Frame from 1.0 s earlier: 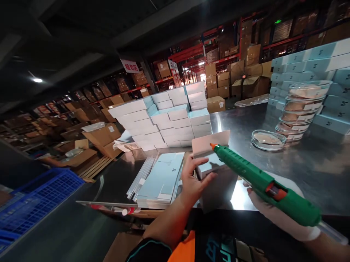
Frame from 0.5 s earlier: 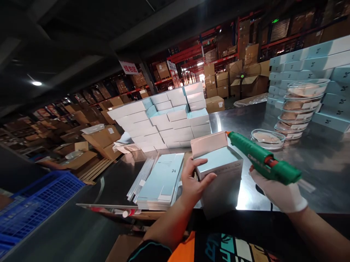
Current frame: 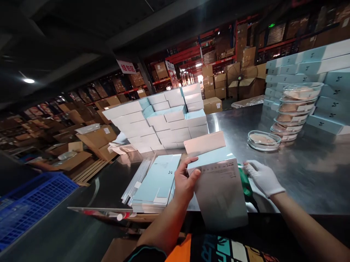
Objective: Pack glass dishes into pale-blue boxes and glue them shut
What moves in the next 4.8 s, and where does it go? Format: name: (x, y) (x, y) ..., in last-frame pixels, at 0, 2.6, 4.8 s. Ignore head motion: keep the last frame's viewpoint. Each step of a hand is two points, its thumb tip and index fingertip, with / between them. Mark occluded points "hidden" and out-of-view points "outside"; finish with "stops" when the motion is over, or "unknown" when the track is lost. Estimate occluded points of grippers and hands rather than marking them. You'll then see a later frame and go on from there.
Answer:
green hot glue gun: (246, 186) hidden (231, 176)
pale-blue box: (218, 186) (224, 180) (213, 178)
left hand: (201, 169)/(198, 159) (206, 190)/(195, 172) (210, 178)/(202, 169)

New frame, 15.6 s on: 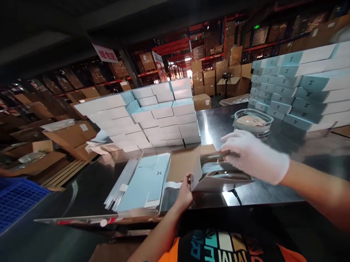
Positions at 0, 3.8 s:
pale-blue box: (213, 171) (201, 178)
left hand: (204, 192)/(192, 174) (193, 177)/(190, 170)

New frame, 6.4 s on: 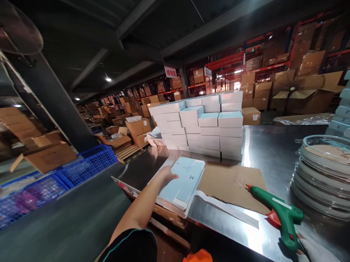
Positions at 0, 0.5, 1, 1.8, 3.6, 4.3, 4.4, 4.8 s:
green hot glue gun: (278, 210) (278, 210) (278, 210) (280, 211) (304, 221) stops
pale-blue box: (182, 180) (235, 200) (255, 216) (238, 204) (253, 217) (250, 213) (252, 214) (235, 172)
left hand: (177, 172)/(173, 169) (216, 186)/(224, 182) (248, 210)/(213, 162) (222, 192)/(215, 177) (237, 190)/(231, 177) (239, 201)/(240, 196) (247, 212)/(247, 198) (217, 172)/(202, 146)

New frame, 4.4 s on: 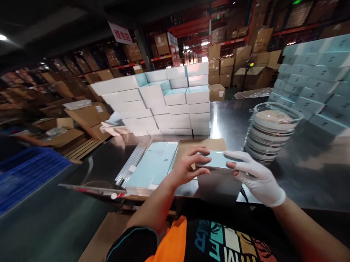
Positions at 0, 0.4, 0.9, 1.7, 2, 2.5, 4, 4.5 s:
green hot glue gun: (254, 171) (254, 171) (254, 171) (254, 171) (254, 171) hidden hidden (241, 162)
pale-blue box: (217, 175) (204, 143) (204, 142) (227, 166) (214, 162) (212, 162) (206, 168) (211, 169)
oval glass dish: (276, 116) (276, 116) (275, 109) (237, 156) hidden hidden hidden hidden
left hand: (213, 175)/(213, 163) (187, 147)/(169, 123) (192, 162)/(179, 147) (211, 184)/(201, 164) (207, 180)/(196, 160) (206, 171)/(200, 157) (200, 167)/(192, 157) (209, 169)/(198, 158)
right hand: (230, 172)/(221, 164) (271, 128)/(279, 117) (278, 115)/(277, 118) (242, 144)/(241, 148) (237, 162)/(240, 145) (226, 152)/(229, 143) unknown

